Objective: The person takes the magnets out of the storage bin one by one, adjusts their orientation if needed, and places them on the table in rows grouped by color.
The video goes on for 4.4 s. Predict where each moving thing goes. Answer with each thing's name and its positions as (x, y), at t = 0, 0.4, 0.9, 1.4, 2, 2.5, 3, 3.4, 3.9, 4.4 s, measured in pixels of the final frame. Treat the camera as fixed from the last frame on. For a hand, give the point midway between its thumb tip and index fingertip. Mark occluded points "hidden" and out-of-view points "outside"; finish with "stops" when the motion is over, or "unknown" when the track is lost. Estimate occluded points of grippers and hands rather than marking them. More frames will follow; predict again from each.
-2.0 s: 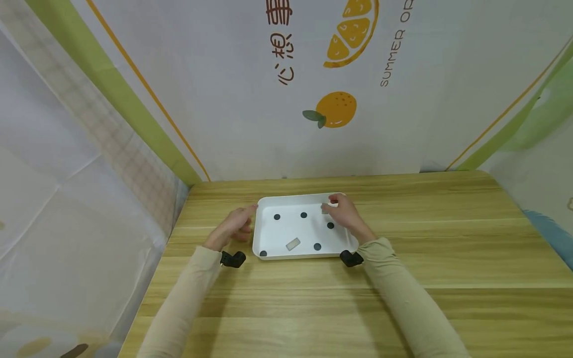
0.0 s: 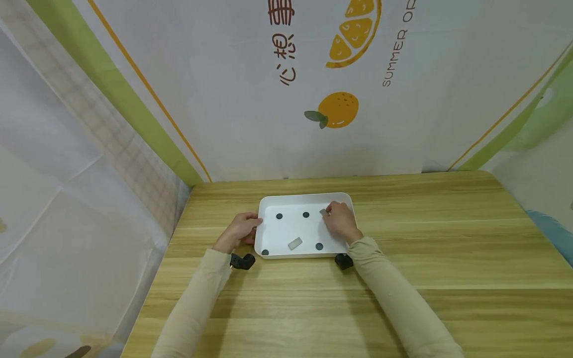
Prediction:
silver rectangular magnet: (323, 212) (324, 212) (324, 214) (322, 216) (322, 217) (323, 217) (323, 217) (323, 214) (324, 204) (327, 197)
right hand: (323, 214) (324, 215) (325, 219) (325, 220) (324, 223) (323, 221) (321, 219) (322, 216) (320, 207) (323, 198)

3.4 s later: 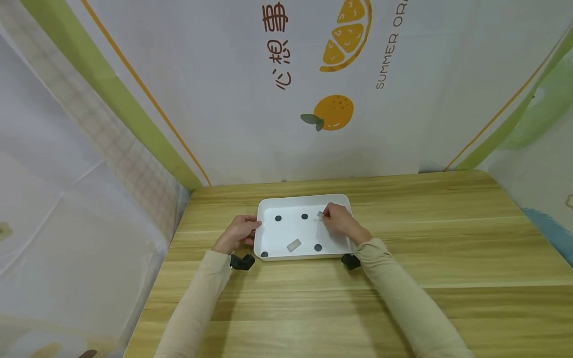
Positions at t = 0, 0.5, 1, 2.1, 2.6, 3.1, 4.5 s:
silver rectangular magnet: (321, 215) (322, 205) (324, 198) (353, 190) (363, 190) (369, 192) (372, 207)
right hand: (320, 217) (318, 208) (320, 199) (348, 190) (356, 192) (362, 193) (366, 209)

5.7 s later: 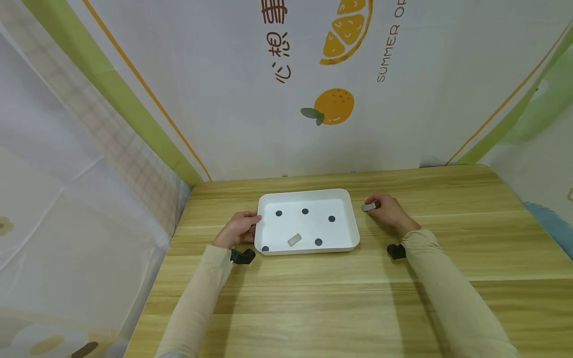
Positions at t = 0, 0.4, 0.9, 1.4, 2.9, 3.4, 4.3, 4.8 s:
right hand: (365, 208) (362, 207) (362, 207) (362, 207) (362, 206) (363, 206) (358, 192) (335, 194)

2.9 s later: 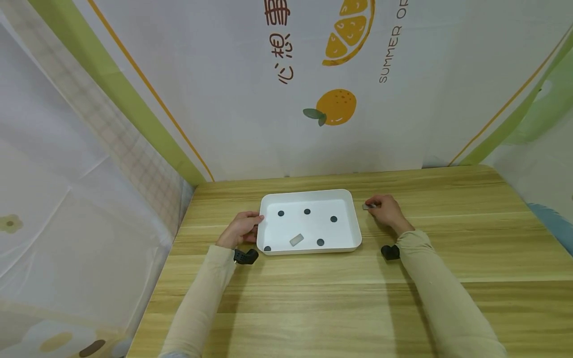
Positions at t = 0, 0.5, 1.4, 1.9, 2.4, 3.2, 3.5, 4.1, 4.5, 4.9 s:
right hand: (364, 206) (365, 206) (360, 193) (337, 194) (313, 210) (294, 230) (293, 235) (294, 239) stops

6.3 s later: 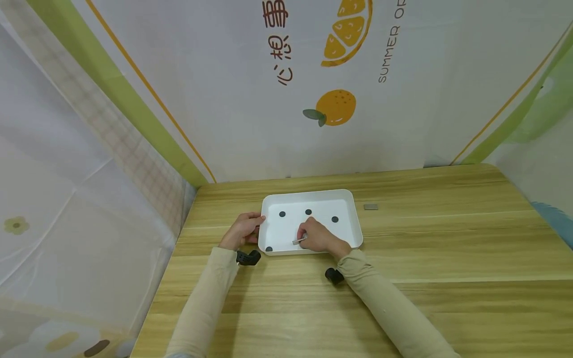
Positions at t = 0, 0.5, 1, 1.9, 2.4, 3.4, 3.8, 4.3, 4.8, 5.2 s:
silver rectangular magnet: (298, 241) (298, 241) (298, 240) (298, 236) (297, 232) (307, 215) (313, 210) (324, 205) (334, 202) (345, 199)
right hand: (298, 244) (297, 245) (296, 243) (295, 237) (293, 234) (302, 217) (309, 211) (317, 205) (326, 203) (337, 201)

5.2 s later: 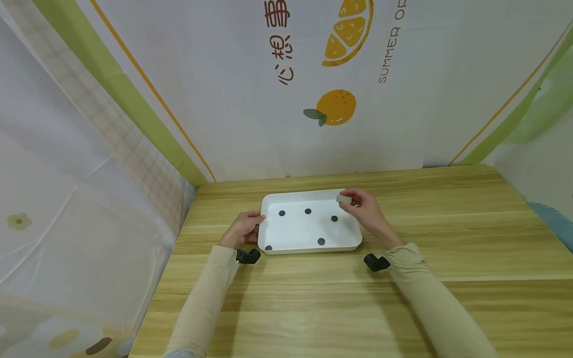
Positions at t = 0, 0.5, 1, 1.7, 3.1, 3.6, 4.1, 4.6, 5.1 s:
silver rectangular magnet: (345, 199) (358, 194) (377, 192) (398, 195) (398, 208) stops
right hand: (336, 200) (350, 195) (369, 191) (390, 195) (390, 208) stops

